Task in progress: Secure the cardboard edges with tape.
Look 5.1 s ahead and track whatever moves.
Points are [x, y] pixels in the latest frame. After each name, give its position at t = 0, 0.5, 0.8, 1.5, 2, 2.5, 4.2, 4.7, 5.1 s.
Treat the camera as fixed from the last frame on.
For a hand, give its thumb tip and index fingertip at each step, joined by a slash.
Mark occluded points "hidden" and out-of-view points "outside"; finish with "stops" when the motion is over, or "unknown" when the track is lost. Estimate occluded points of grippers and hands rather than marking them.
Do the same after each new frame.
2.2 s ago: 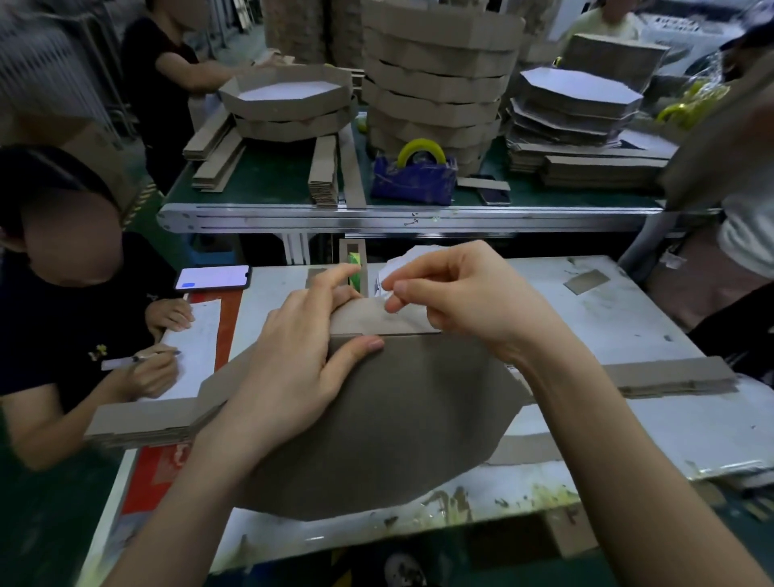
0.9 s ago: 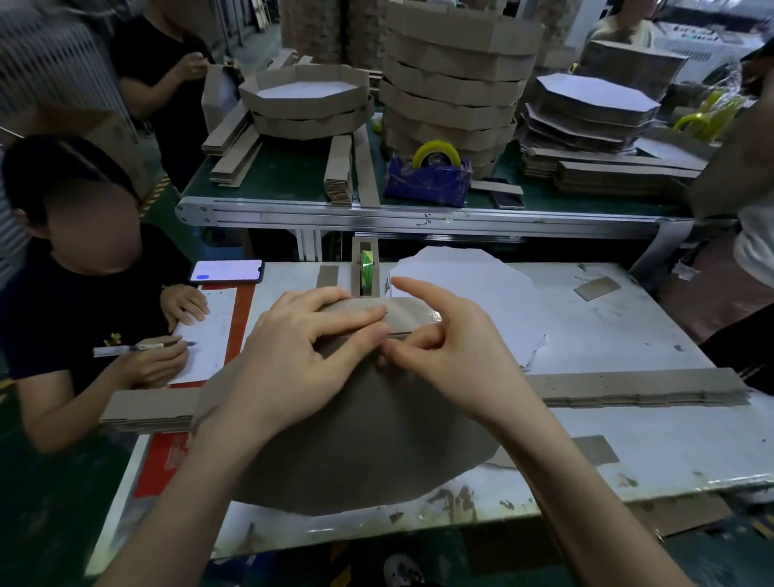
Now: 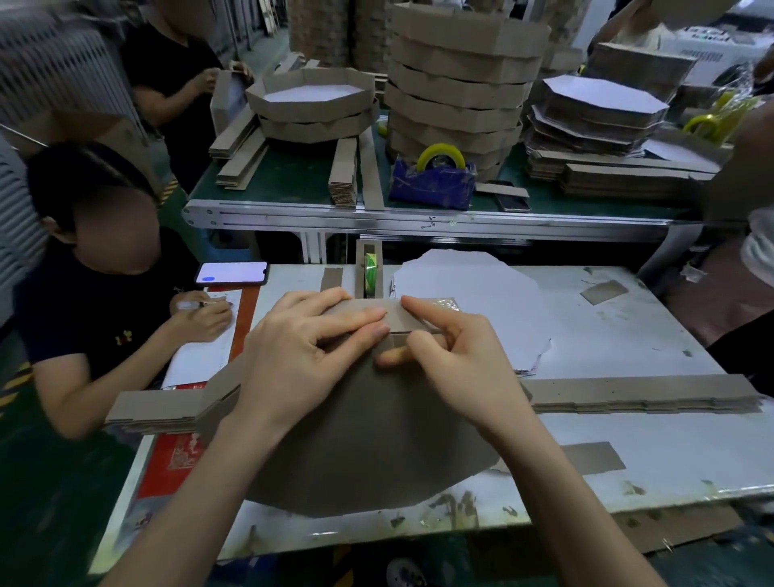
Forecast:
polygonal cardboard tray: [363, 409] [367, 402] [367, 400] [388, 388] [367, 399] [401, 398] [424, 360] [429, 354] [423, 360]
left hand: [375, 324]/[375, 302] [372, 340]/[366, 307] [380, 370]/[359, 300] [395, 339]/[382, 266] [383, 366]/[370, 273] [406, 363]/[396, 292] [398, 340]/[403, 321] [402, 333]/[406, 314] [397, 336]/[405, 314]
right hand: [409, 337]/[397, 292] [491, 284]/[458, 276] [444, 294]/[421, 294] [460, 306]/[474, 339] [417, 313]/[420, 320] [422, 320]/[436, 325] unknown

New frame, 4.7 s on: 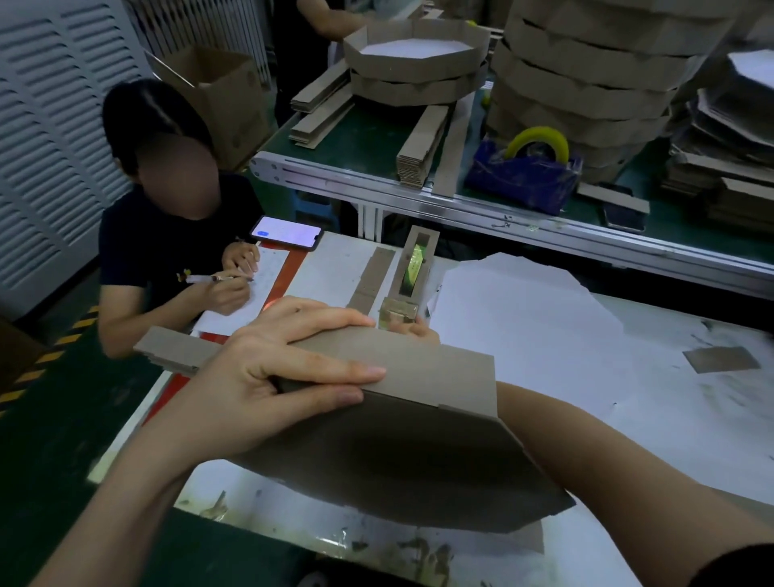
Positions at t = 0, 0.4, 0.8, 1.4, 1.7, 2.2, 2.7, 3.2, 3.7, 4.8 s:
polygonal cardboard tray: [387, 426] [378, 429] [364, 446] [284, 487] [297, 480] [296, 486] [301, 483] [316, 464] [326, 453] [316, 499]
piece of clear tape: hidden hidden [434, 264] [388, 375] [374, 402] [358, 427] [374, 424] hidden hidden hidden
left hand: [358, 390]/[380, 360] [354, 389]/[379, 360] [366, 384]/[391, 367] [339, 434]/[321, 356] [326, 433]/[366, 373] [325, 428]/[376, 375] [329, 424]/[385, 395] [379, 434]/[404, 371] [459, 506]/[484, 341] [320, 472]/[359, 360]

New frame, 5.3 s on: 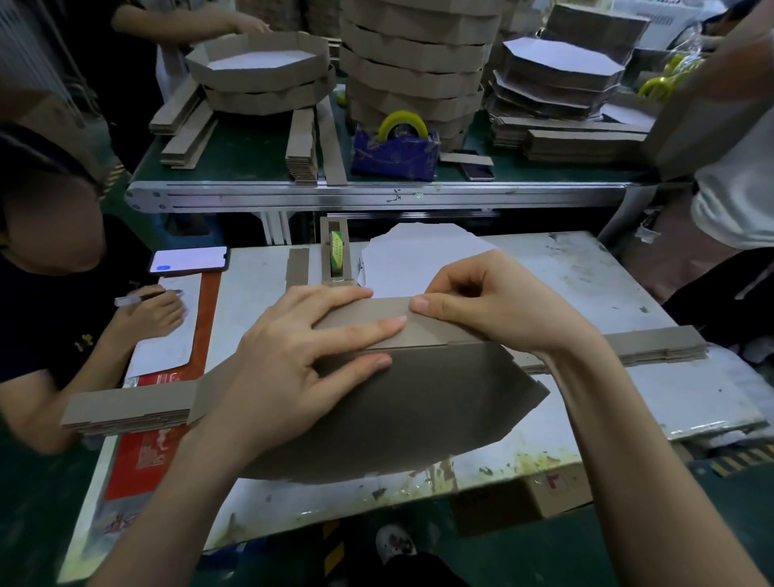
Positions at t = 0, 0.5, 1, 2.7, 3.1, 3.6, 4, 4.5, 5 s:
polygonal cardboard tray: [369, 390] [386, 387] [413, 357] [401, 336] [390, 355] [355, 384] [352, 400] [360, 397] [364, 393]
piece of clear tape: hidden hidden hidden hidden [354, 202] [399, 285] [397, 319] [402, 358] [405, 347]
left hand: [379, 351]/[397, 308] [371, 367]/[388, 338] [378, 342]/[387, 319] [376, 309]/[389, 289] [378, 310]/[392, 288] [374, 328]/[351, 271] [375, 343]/[384, 284] [366, 340]/[376, 296] [374, 338]/[399, 301]
right hand: [409, 297]/[424, 317] [390, 219]/[382, 228] [340, 277]/[335, 285] [352, 311]/[354, 316] [352, 212]/[353, 177] [399, 262]/[395, 227] [408, 315]/[404, 286] [403, 334]/[413, 289] [408, 327]/[414, 280]

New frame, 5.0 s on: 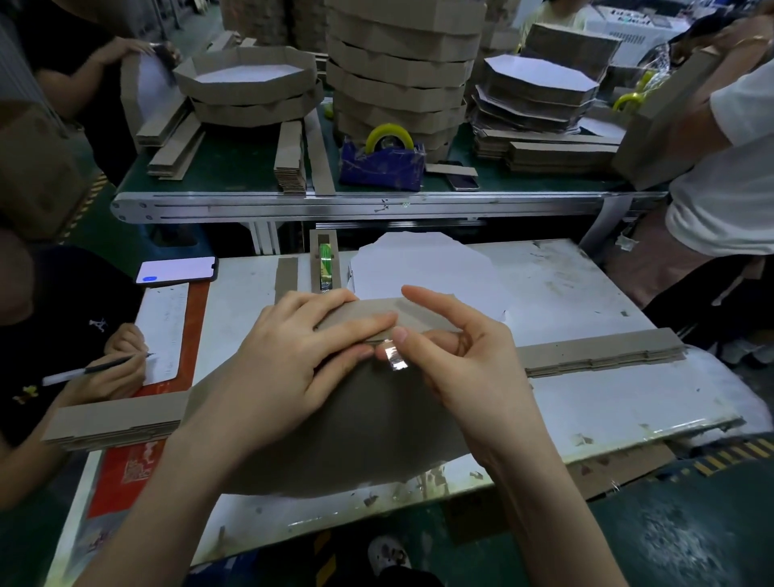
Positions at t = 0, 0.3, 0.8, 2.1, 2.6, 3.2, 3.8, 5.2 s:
polygonal cardboard tray: [353, 397] [353, 391] [362, 391] [404, 340] [393, 335] [387, 333] [425, 323] [612, 340]
cardboard tape dispenser with green roll: [325, 261] [325, 261] [325, 261] [325, 261] [332, 264] [333, 252] [366, 197] [578, 269]
piece of clear tape: [393, 351] [387, 334] [397, 333] hidden hidden hidden hidden hidden
left hand: [362, 342]/[387, 307] [356, 334]/[382, 300] [368, 334]/[400, 306] [385, 326]/[396, 289] [379, 322]/[388, 286] [376, 315]/[385, 284] [428, 320]/[441, 293] [615, 330]/[606, 307]
right hand: [395, 331]/[400, 287] [382, 332]/[398, 286] [384, 335]/[408, 284] [323, 268]/[329, 281] [311, 273]/[328, 277] [306, 301]/[319, 306] [355, 212]/[363, 218] [542, 290]/[545, 300]

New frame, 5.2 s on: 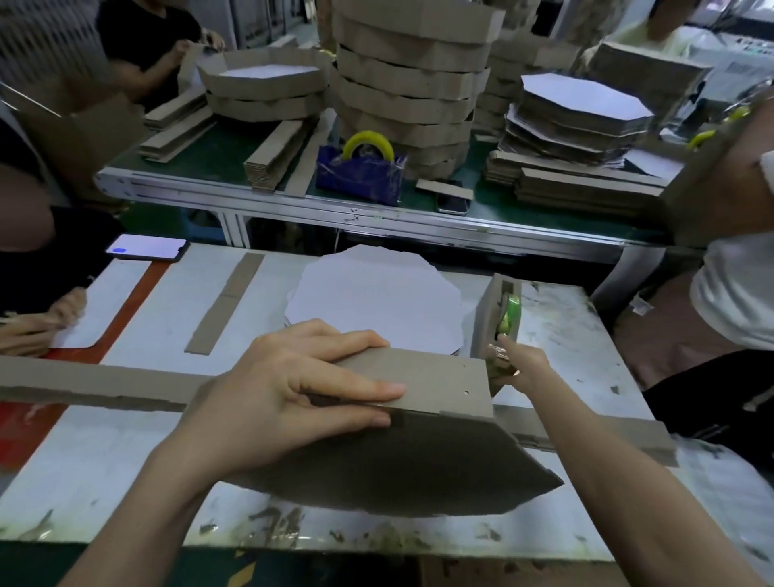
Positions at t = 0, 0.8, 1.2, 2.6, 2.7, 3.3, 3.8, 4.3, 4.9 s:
polygonal cardboard tray: [381, 430] [367, 434] [368, 430] [261, 438] [261, 432] [258, 426] [246, 429] [213, 426] [196, 435]
cardboard tape dispenser with green roll: [498, 324] [476, 333] stops
piece of clear tape: hidden hidden [508, 378] [453, 309] [430, 299] hidden hidden hidden [248, 354]
left hand: [384, 418]/[403, 383] [384, 408]/[408, 363] [383, 401]/[399, 361] [274, 401]/[292, 302] [242, 398]/[270, 297] [277, 402]/[274, 272] [256, 397]/[277, 291] [226, 374]/[261, 342] [218, 384]/[232, 301]
right hand: [492, 340]/[499, 352] [496, 371]/[488, 375] [509, 382]/[501, 392] [438, 326]/[469, 278] [415, 327]/[450, 270] [352, 311]/[380, 217] [307, 331]/[321, 244] [314, 296]/[310, 242] [272, 378]/[219, 372]

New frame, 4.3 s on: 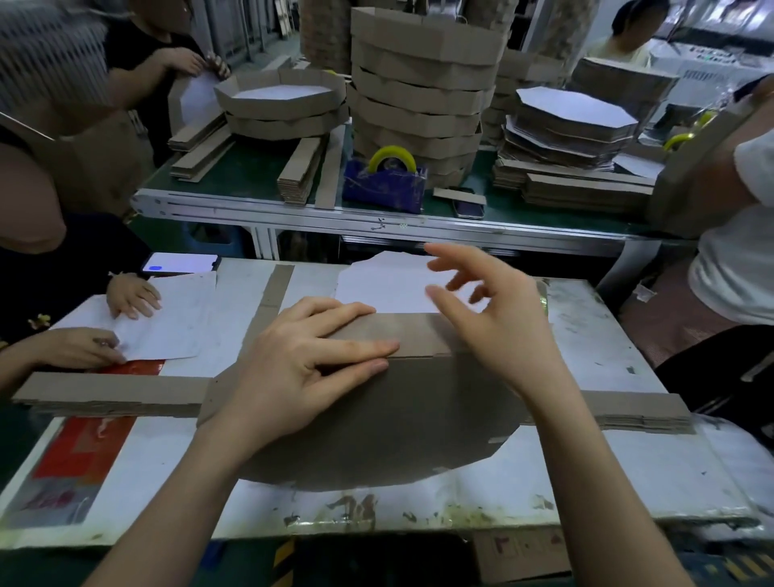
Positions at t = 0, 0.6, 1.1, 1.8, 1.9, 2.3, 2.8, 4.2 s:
polygonal cardboard tray: [369, 399] [363, 406] [364, 407] [364, 401] [364, 399] [366, 401] [365, 401] [394, 419]
piece of clear tape: hidden [396, 337] [392, 362] [403, 360] [401, 360] hidden hidden hidden
left hand: [377, 355]/[393, 329] [371, 364]/[381, 295] [367, 352]/[401, 329] [411, 350]/[420, 328] [410, 352]/[420, 329] [406, 362]/[417, 308] [440, 400]/[428, 272] [412, 376]/[427, 339]
right hand: [430, 289]/[425, 244] [413, 357]/[380, 352] [406, 384]/[374, 383] [411, 393]/[386, 415] [413, 387]/[407, 423] [484, 304]/[455, 311] [451, 300]/[462, 342] [423, 334]/[420, 348]

